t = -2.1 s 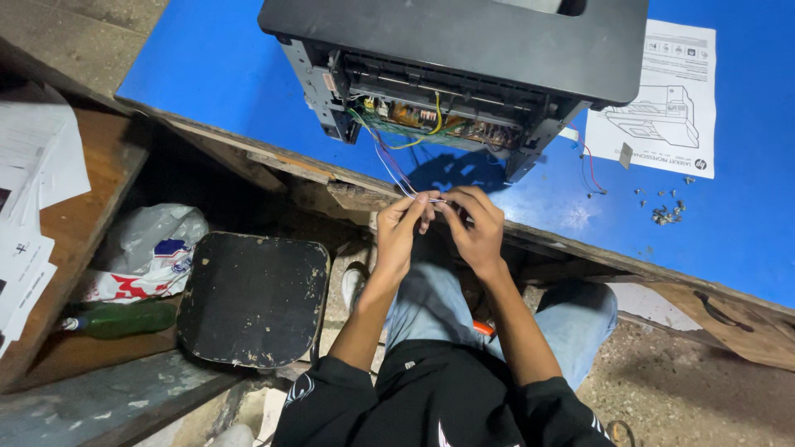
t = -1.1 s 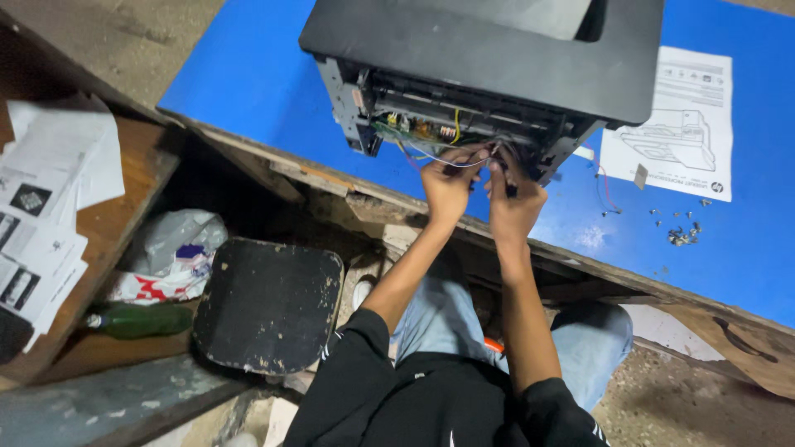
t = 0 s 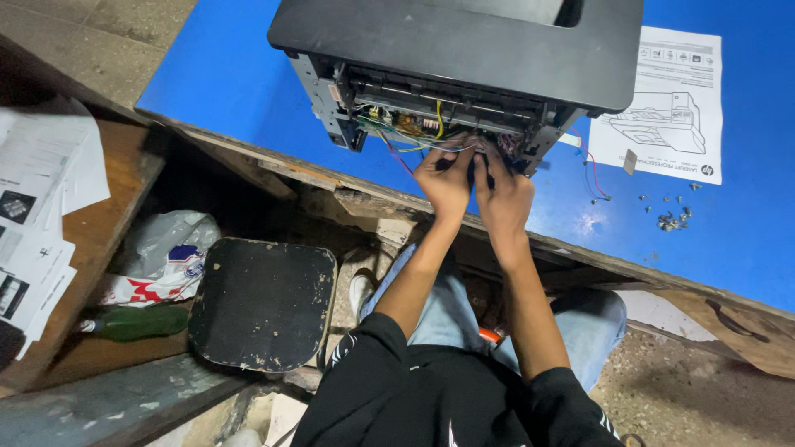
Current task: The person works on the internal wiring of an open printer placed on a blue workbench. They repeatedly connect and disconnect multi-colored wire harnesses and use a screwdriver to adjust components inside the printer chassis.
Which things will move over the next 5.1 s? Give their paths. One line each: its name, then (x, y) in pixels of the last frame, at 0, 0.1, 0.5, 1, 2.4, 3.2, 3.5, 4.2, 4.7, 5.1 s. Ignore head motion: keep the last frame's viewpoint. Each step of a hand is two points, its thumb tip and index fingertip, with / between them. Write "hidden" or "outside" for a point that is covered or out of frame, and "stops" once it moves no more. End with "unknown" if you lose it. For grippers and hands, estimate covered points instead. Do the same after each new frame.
multi-colored wire harness: (420, 144) (418, 143) (417, 141) (398, 152) (407, 138) stops
left hand: (473, 141)/(465, 130) (467, 143)/(455, 129) (427, 159)/(422, 141) (392, 184)/(394, 170) (473, 155)/(476, 143) (479, 145)/(477, 139) (477, 152)/(481, 139) (475, 156)/(478, 132) (461, 169)/(460, 154) (451, 174)/(438, 149)

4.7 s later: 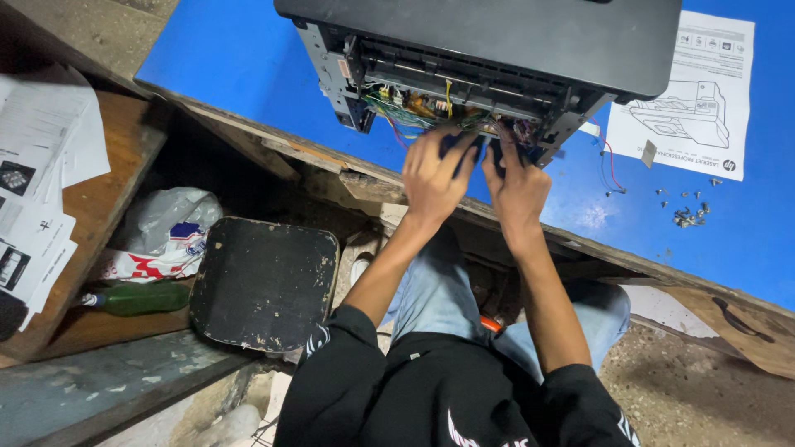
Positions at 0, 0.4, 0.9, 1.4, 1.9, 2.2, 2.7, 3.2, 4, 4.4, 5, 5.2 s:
multi-colored wire harness: (420, 120) (421, 120) (426, 121) (419, 122) (399, 112) (403, 113) (418, 116) (412, 113) (414, 116) (412, 115) (407, 121) (416, 117)
yellow wire: (448, 106) (448, 106) (448, 106) (448, 106) (458, 98) (450, 123) hidden hidden hidden hidden hidden (476, 123)
left hand: (472, 151)/(471, 135) (461, 156)/(448, 130) (479, 149)/(483, 141) (482, 140)/(469, 128) (457, 110)/(451, 104) (449, 135)/(445, 131) (484, 150)/(489, 140) (493, 121)/(492, 116) (491, 125)/(493, 114) (491, 127)/(496, 113) (486, 132)/(484, 122) (479, 153)/(477, 139)
right hand: (489, 149)/(502, 125) (482, 155)/(499, 122) (484, 161)/(502, 121) (487, 162)/(491, 152) (481, 166)/(503, 135) (492, 164)/(508, 155) (536, 141)/(531, 149) (493, 162)/(508, 148) (486, 157)/(506, 114) (488, 158)/(508, 116) (491, 147)/(499, 130) (491, 147)/(504, 121)

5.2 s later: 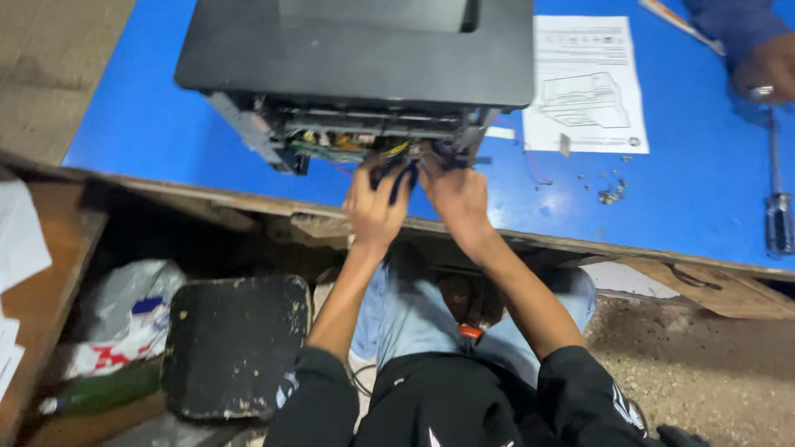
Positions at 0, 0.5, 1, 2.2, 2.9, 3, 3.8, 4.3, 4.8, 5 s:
left hand: (406, 178)/(400, 166) (379, 210)/(383, 197) (408, 179)/(407, 167) (418, 147)/(417, 143) (413, 152)/(414, 146) (413, 152)/(414, 145) (399, 158)/(394, 149) (428, 190)/(420, 178) (419, 179)/(420, 155) (425, 171)/(424, 151)
right hand: (420, 168)/(426, 142) (418, 184)/(423, 153) (431, 191)/(439, 176) (430, 193)/(434, 181) (422, 179)/(432, 145) (425, 180)/(432, 140) (421, 192)/(422, 160) (437, 194)/(441, 184) stops

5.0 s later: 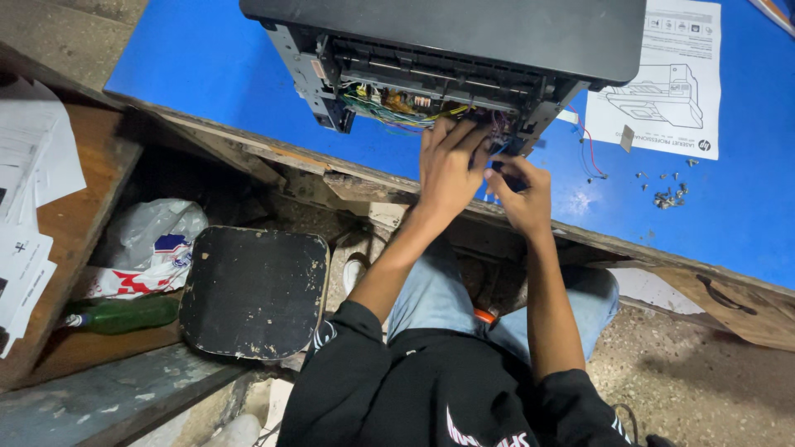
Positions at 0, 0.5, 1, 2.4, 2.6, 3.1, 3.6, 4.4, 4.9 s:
left hand: (487, 145)/(490, 124) (488, 117)/(482, 120) (496, 129)/(484, 117) (468, 121)/(469, 108) (477, 131)/(475, 118) (492, 145)/(485, 127) (488, 136)/(482, 124) (503, 147)/(490, 138) (495, 137)/(494, 122)
right hand: (489, 173)/(492, 162) (493, 174)/(494, 163) (481, 170)/(487, 150) (472, 167)/(481, 143) (473, 168)/(482, 146) (472, 178)/(480, 160) (471, 181)/(481, 160) (450, 184)/(460, 158) (450, 182)/(471, 148)

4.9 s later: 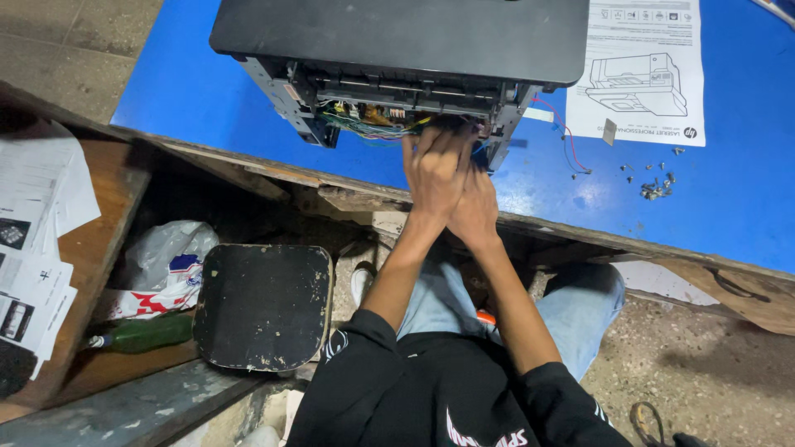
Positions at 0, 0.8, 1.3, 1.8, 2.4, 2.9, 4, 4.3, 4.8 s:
left hand: (469, 142)/(468, 127) (461, 147)/(467, 137) (471, 140)/(473, 132) (470, 133)/(470, 129) (470, 127)/(469, 125) stops
right hand: (434, 187)/(451, 152) (471, 170)/(484, 143) (465, 177)/(480, 134) (469, 173)/(482, 163) (471, 166)/(482, 122) (465, 176)/(481, 141) (472, 167)/(488, 120) (470, 165)/(490, 120) (475, 174)/(495, 130)

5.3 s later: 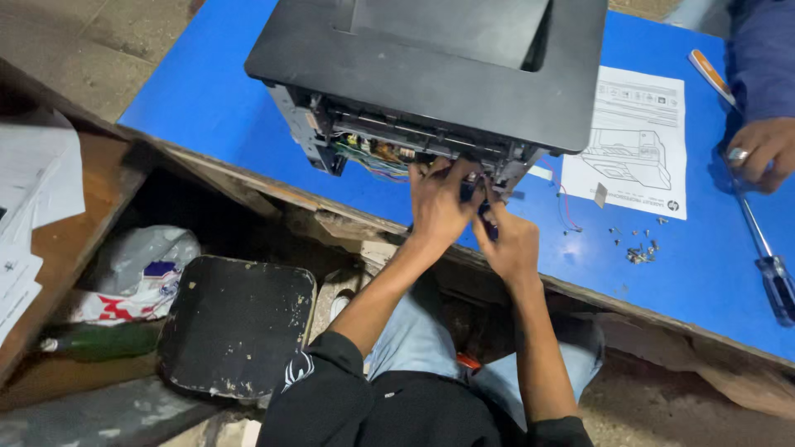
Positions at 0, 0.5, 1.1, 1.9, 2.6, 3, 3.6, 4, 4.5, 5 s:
left hand: (480, 188)/(472, 171) (480, 178)/(477, 171) (482, 180)/(478, 175) (482, 183)/(476, 175) (489, 180)/(490, 174) (493, 185)/(489, 178) (485, 186)/(482, 180) (478, 196)/(465, 192) (481, 186)/(472, 183) (477, 182)/(473, 178)
right hand: (474, 221)/(487, 181) (482, 219)/(488, 200) (485, 220)/(488, 200) (485, 217)/(492, 199) (480, 218)/(495, 184) (480, 218)/(497, 184) (478, 224)/(491, 189) (477, 222)/(493, 184) (479, 216)/(492, 180) (476, 218)/(490, 188)

